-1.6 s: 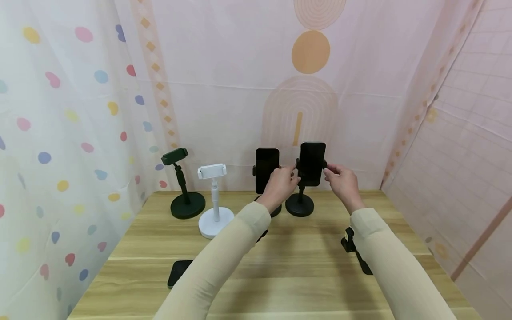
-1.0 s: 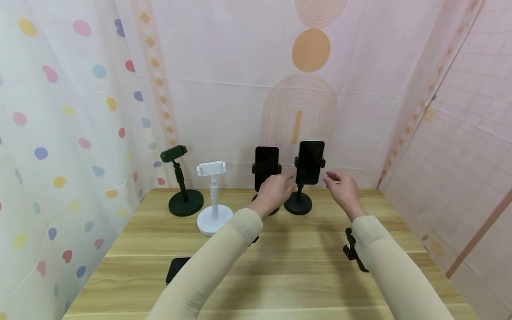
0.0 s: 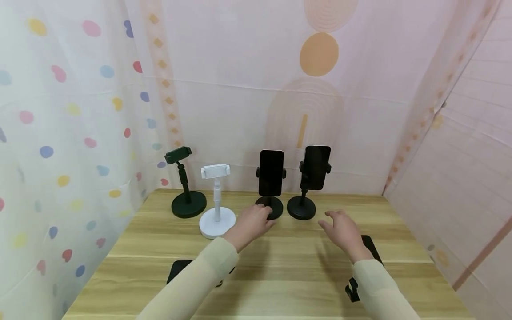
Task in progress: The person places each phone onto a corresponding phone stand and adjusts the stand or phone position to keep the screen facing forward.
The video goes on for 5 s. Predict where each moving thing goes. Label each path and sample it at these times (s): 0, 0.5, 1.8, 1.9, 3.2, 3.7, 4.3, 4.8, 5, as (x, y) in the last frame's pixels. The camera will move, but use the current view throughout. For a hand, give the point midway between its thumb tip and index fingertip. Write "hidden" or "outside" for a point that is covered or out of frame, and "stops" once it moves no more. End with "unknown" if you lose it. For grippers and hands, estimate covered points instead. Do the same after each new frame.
white phone stand: (218, 200) (218, 200) (219, 200) (218, 200) (233, 205) (249, 211) (266, 213) stops
left hand: (261, 217) (238, 230) (206, 207) (206, 203) (224, 204) (238, 210) (255, 214) stops
right hand: (310, 216) (304, 239) (300, 256) (301, 257) stops

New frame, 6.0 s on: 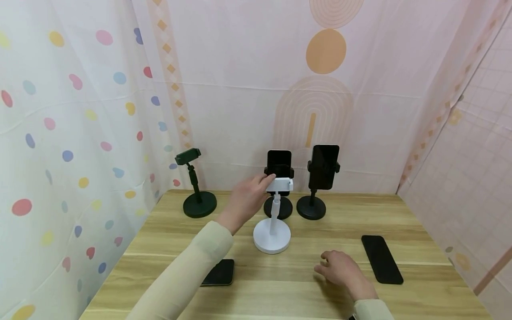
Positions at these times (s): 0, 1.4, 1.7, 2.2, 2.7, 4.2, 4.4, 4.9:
left hand: (260, 184) (264, 174) (268, 177) (266, 179) (270, 179) (265, 182) stops

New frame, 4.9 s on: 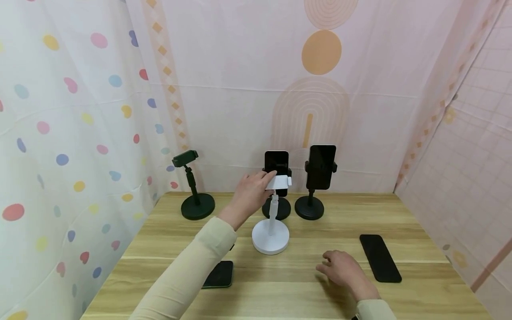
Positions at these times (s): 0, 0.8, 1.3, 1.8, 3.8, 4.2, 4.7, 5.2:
black smartphone: (380, 258) (380, 258) (380, 258) (380, 258) (376, 256) (376, 256) (374, 256) (367, 251)
left hand: (263, 182) (245, 190) (229, 212) (222, 224) (219, 242) stops
right hand: (307, 261) (313, 257) (317, 253) (324, 247) (360, 266) (362, 266) (362, 266) (354, 262)

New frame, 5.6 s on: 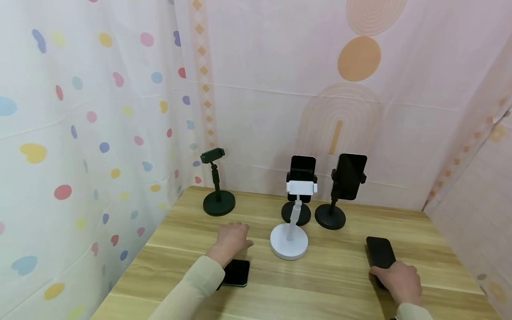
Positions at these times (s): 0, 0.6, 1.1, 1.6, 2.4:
black smartphone: (383, 260) (368, 252) (354, 243) (346, 234) (332, 210)
left hand: (238, 239) (245, 229) (250, 222) (257, 212) (269, 198)
right hand: (366, 272) (354, 262) (342, 254) (331, 244) (319, 218)

